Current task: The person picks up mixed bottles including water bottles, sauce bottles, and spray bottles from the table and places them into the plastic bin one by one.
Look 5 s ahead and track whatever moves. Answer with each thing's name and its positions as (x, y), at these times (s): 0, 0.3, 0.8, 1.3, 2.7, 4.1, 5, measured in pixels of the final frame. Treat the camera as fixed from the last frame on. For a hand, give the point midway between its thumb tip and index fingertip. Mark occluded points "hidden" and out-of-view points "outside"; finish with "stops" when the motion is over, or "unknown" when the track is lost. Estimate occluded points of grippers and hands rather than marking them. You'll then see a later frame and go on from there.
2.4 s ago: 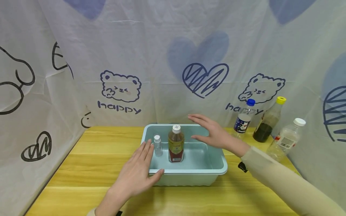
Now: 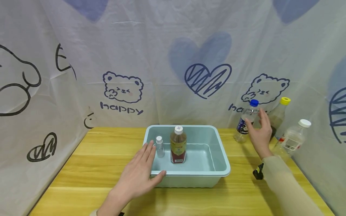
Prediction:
clear water bottle with blue cap and blue label: (247, 122) (247, 122) (247, 121) (248, 121) (251, 128) (239, 114) (213, 124)
right hand: (248, 113) (246, 112) (245, 110) (246, 111) (257, 120) (248, 108) (216, 116)

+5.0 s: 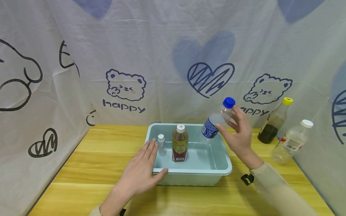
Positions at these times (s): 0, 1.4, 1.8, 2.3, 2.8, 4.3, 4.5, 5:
clear water bottle with blue cap and blue label: (215, 123) (201, 139) stops
right hand: (218, 115) (202, 129) (203, 129) (206, 129) (210, 126) (268, 127) (279, 128) (301, 130)

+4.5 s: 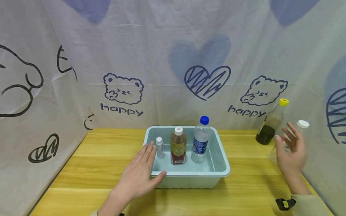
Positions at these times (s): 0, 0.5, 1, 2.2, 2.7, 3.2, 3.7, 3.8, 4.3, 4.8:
clear bottle with white cap and red-white label: (287, 143) (287, 143) (287, 143) (288, 142) (287, 141) (283, 136) (278, 132) (277, 131) (272, 127) (261, 126)
right hand: (276, 129) (298, 130) (295, 132) (289, 133) (288, 132) (285, 131) (284, 128) (284, 127) (280, 124) (271, 124)

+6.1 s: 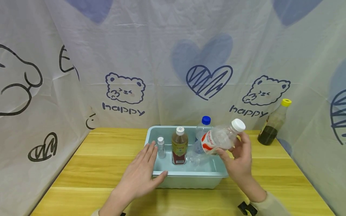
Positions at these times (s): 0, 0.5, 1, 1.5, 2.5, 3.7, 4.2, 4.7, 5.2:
clear bottle with white cap and red-white label: (214, 142) (195, 147) (180, 148) (171, 151) (168, 154) stops
right hand: (222, 136) (199, 140) (180, 142) (170, 144) (167, 146) (183, 143) (199, 143) (217, 141) (236, 132)

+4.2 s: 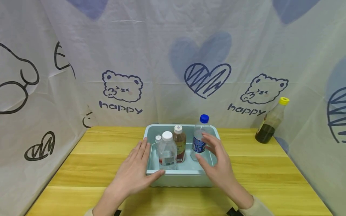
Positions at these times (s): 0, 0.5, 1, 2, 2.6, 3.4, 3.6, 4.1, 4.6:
right hand: (197, 142) (215, 140) (234, 131) (272, 113) (277, 109) (269, 113) (269, 113) (270, 114) (272, 111)

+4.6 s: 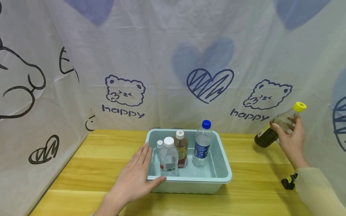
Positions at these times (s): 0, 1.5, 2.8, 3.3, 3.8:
dark sauce bottle with yellow cap: (278, 126) (268, 118) (213, 141) (201, 150) (194, 154)
right hand: (276, 117) (267, 110) (212, 133) (198, 140) (191, 145)

